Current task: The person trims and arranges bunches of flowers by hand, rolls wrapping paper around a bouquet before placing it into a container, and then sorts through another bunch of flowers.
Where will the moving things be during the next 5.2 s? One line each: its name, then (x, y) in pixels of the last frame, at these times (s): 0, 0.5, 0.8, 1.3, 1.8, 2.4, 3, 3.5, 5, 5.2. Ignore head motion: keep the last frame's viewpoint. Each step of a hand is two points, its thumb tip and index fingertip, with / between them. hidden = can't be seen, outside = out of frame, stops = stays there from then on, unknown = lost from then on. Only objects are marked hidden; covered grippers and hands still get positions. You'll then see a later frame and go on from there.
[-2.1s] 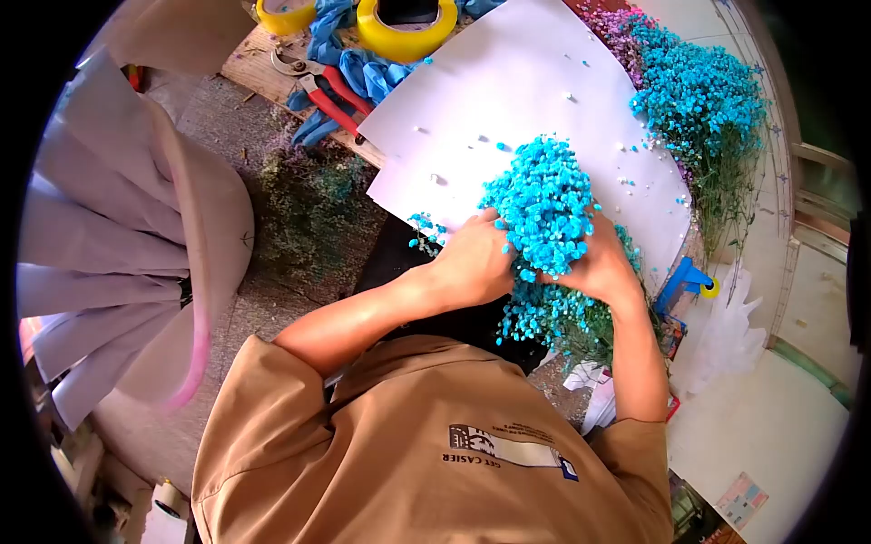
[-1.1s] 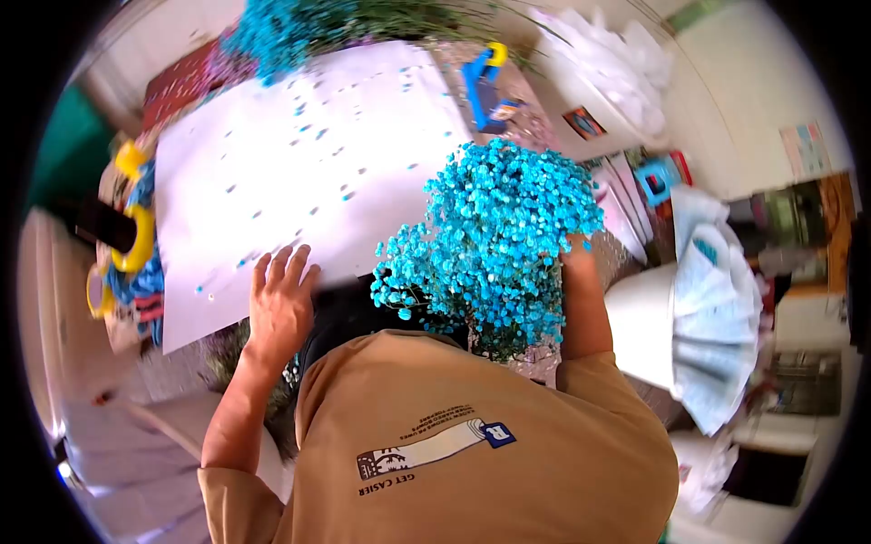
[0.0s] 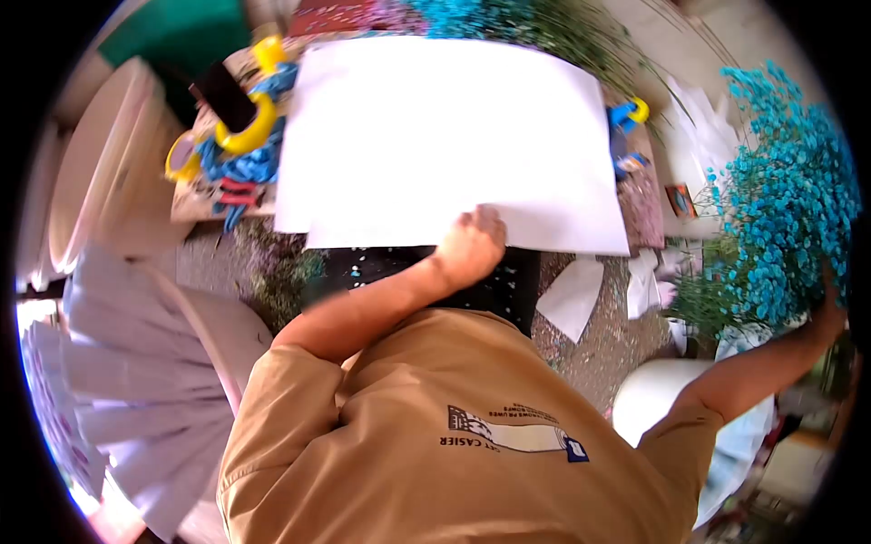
small bunch of blue baby's breath: (776, 211) (382, 184) (375, 180) (371, 185) (419, 210) (451, 119) (438, 124) (428, 127) (685, 207) (683, 224)
white wrapping paper sheet: (456, 147) (440, 124) (395, 116) (384, 117) (428, 134) (485, 162) (446, 139) (447, 152) (540, 176) (549, 180)
left hand: (491, 243)/(496, 220) (459, 270)/(459, 260) (392, 267)/(386, 262) (385, 269)/(380, 263) (353, 213)/(351, 203) (378, 138)/(376, 130) (378, 157)/(424, 102) (378, 170)/(412, 131) (394, 178)/(407, 140) (396, 190)/(415, 145)
right hand: (715, 249)/(734, 241) (387, 191)/(365, 144) (389, 187)/(360, 147) (383, 190)/(353, 152) (378, 215)/(362, 202) (448, 206)/(430, 123) (496, 167)/(470, 108) (492, 186)/(471, 137) (495, 188)/(475, 139) (504, 199)/(485, 155)

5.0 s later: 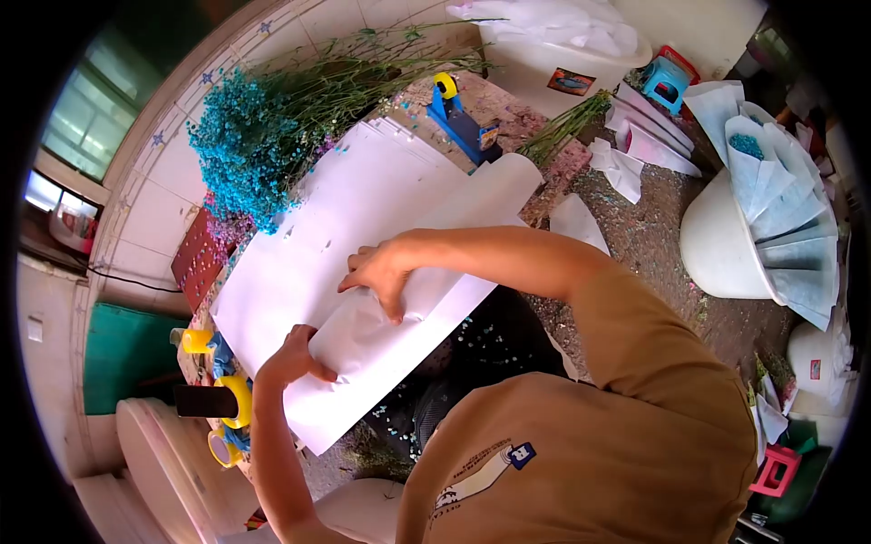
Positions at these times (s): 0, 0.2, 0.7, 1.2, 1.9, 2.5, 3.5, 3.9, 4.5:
small bunch of blue baby's breath: (561, 129) (573, 151) hidden hidden (306, 407) (305, 408) hidden hidden hidden
white wrapping paper sheet: (422, 265) (428, 266) (358, 328) (354, 358) (345, 364) (349, 365) (396, 298) (411, 289) (377, 336)
left hand: (337, 383)/(322, 337) (346, 389)/(327, 342) (353, 358)/(310, 332) (377, 375)/(322, 349) (370, 374)/(315, 350) (369, 374)/(318, 350) (385, 376)/(335, 330) (386, 377)/(336, 332) (379, 375)/(332, 336)
right hand: (400, 319)/(355, 291) (412, 322)/(369, 302) (400, 313)/(360, 317) (392, 349)/(326, 316) (387, 354)/(324, 320) (391, 354)/(326, 318) (415, 139)/(419, 128) (472, 104)/(481, 107) (458, 154)/(479, 166)

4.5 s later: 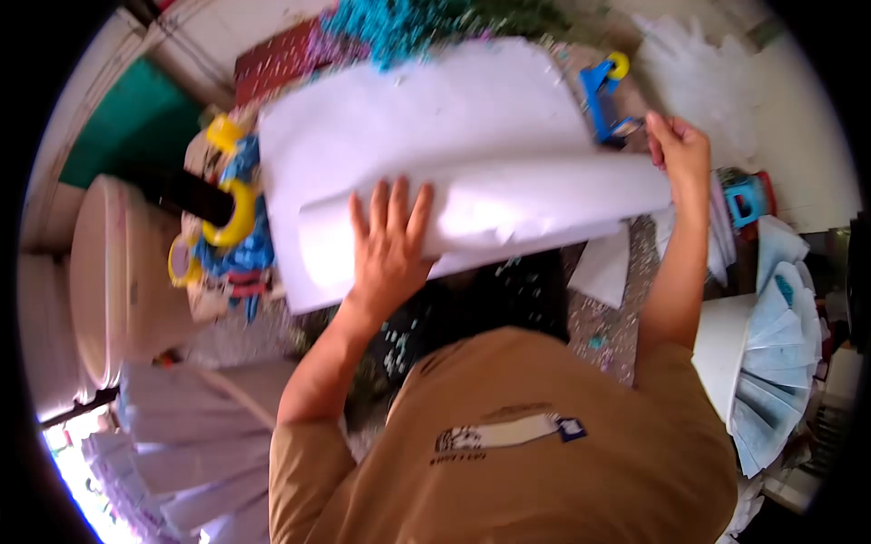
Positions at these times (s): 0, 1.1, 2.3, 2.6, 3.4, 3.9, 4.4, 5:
small bunch of blue baby's breath: hidden hidden hidden hidden (693, 196) (676, 181) (666, 186) (666, 179)
white wrapping paper sheet: (476, 211) (501, 192) (445, 216) (445, 211) (501, 190) (519, 162) (515, 181) (506, 143)
left hand: (434, 254)/(429, 183) (339, 235)/(309, 214) (300, 243)/(307, 240) (299, 244)/(307, 240) (477, 207)/(490, 164) (494, 168)/(496, 134) (564, 207)/(575, 168) (564, 160)/(591, 143)
right hand: (639, 120)/(644, 140) (631, 96)/(635, 109) (320, 243)/(344, 242) (325, 248)/(339, 201) (531, 206)/(501, 160) (584, 174)/(574, 142) (605, 201)/(606, 173) (596, 186)/(590, 148)

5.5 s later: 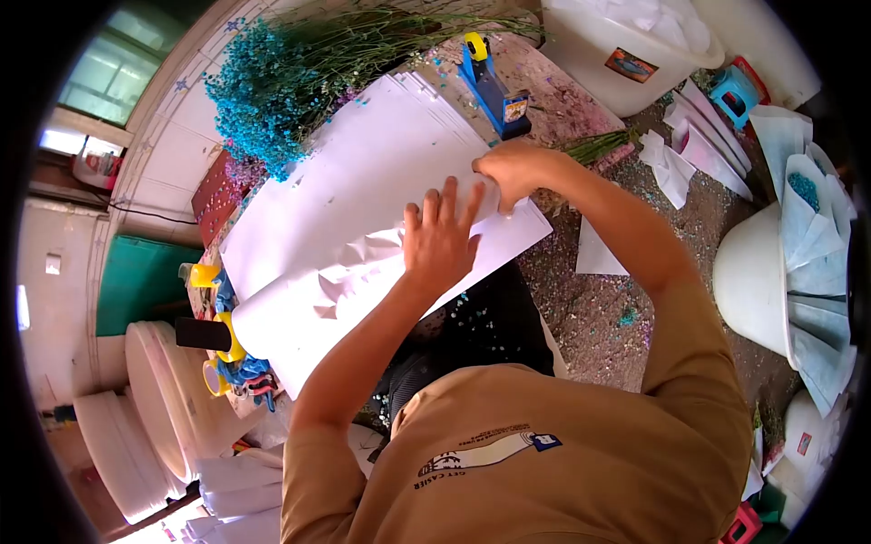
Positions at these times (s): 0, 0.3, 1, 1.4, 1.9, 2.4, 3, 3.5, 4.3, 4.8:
small bunch of blue baby's breath: (593, 147) (622, 161) (605, 122) (614, 134) (622, 139) hidden hidden (482, 332) (354, 457) (283, 514)
white wrapping paper sheet: (381, 258) (377, 231) (411, 169) (428, 166) (376, 209) (349, 269) (326, 293) (469, 273) (318, 334) (161, 504)
left hand: (471, 232)/(485, 191) (495, 204)/(494, 175) (493, 167)/(501, 156) (515, 170)/(524, 146) (513, 177)/(521, 145) (522, 244)/(514, 188) (286, 322)/(305, 290) (486, 418)/(474, 355) (419, 400)/(353, 321) (141, 538)/(130, 524)
right hand: (514, 209)/(492, 176) (527, 203)/(511, 172) (547, 181)/(545, 178) (534, 182)/(531, 191) (515, 130)/(518, 121) (544, 254)/(526, 212) (378, 304)/(337, 253) (504, 386)/(518, 303) (316, 372)/(297, 286) (265, 321)/(244, 277)

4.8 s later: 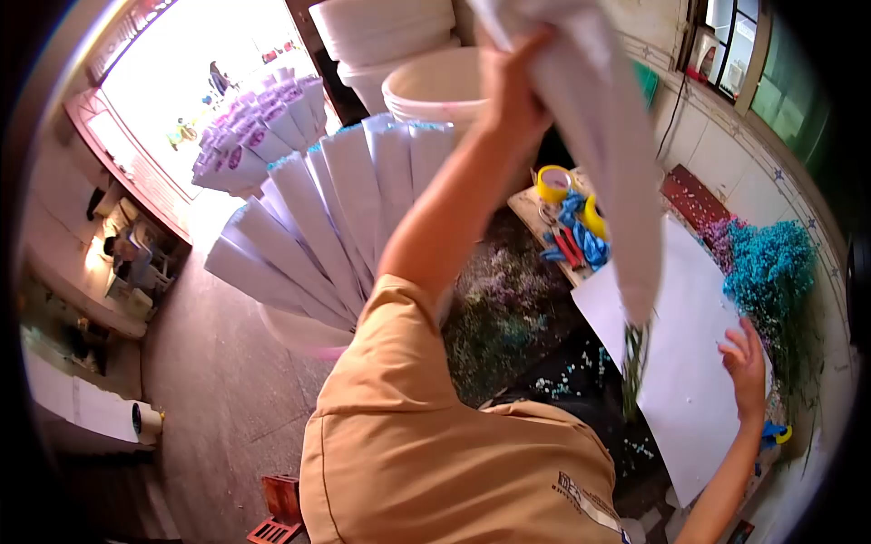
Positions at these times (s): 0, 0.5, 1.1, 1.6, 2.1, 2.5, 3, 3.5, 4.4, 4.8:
small bunch of blue baby's breath: (634, 360) (348, 270) hidden hidden hidden hidden hidden hidden hidden hidden
white wrapping paper sheet: (599, 122) (197, 114) hidden hidden hidden hidden hidden hidden hidden hidden
large bunch of blue baby's breath: hidden hidden hidden hidden hidden hidden hidden (708, 340) (708, 356) (672, 335)
blue-stained white paper sleeve: hidden hidden hidden hidden hidden hidden hidden (711, 348) (713, 365) (679, 448)
left hand: (545, 29)/(525, 12) (190, 94)/(147, 96) (364, 205)/(362, 196) (684, 399)/(683, 401) (698, 457)/(696, 458) (688, 454)/(686, 454) (684, 512)/(699, 507) (703, 413)/(720, 414) (692, 459)/(692, 457) (675, 500)/(681, 503)
right hand: (735, 349)/(744, 319) (676, 371)/(683, 348) (685, 420)/(692, 403) outside unknown

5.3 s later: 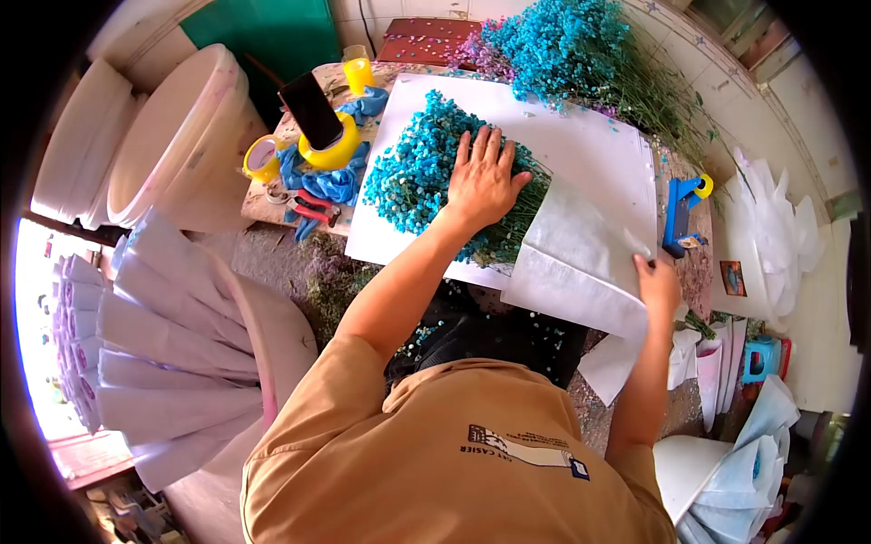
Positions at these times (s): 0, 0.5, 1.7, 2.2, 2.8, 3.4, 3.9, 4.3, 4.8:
large bunch of blue baby's breath: (463, 197) (528, 220) (562, 250) (603, 259) (519, 224) (654, 299) (607, 267) (593, 265) (556, 257)
blue-stained white paper sleeve: (582, 258) (710, 321) (777, 448) hidden (808, 238) (808, 238) (808, 238) (808, 238) hidden
left hand: (530, 175)/(512, 142) (541, 185)/(530, 152) (546, 188)/(543, 157) (553, 214)/(558, 184) (463, 248)/(459, 228) (566, 311)/(573, 292) (521, 290)/(532, 258) (507, 294)/(513, 274) (498, 300)/(492, 273)
right hand: (649, 258)/(660, 265) (749, 342)/(751, 351) (770, 506)/(774, 499) (812, 217)/(820, 217) (520, 199)/(524, 161) (700, 359)/(722, 332) (710, 299)/(709, 271) (693, 257)/(688, 234) (647, 214)/(642, 202)

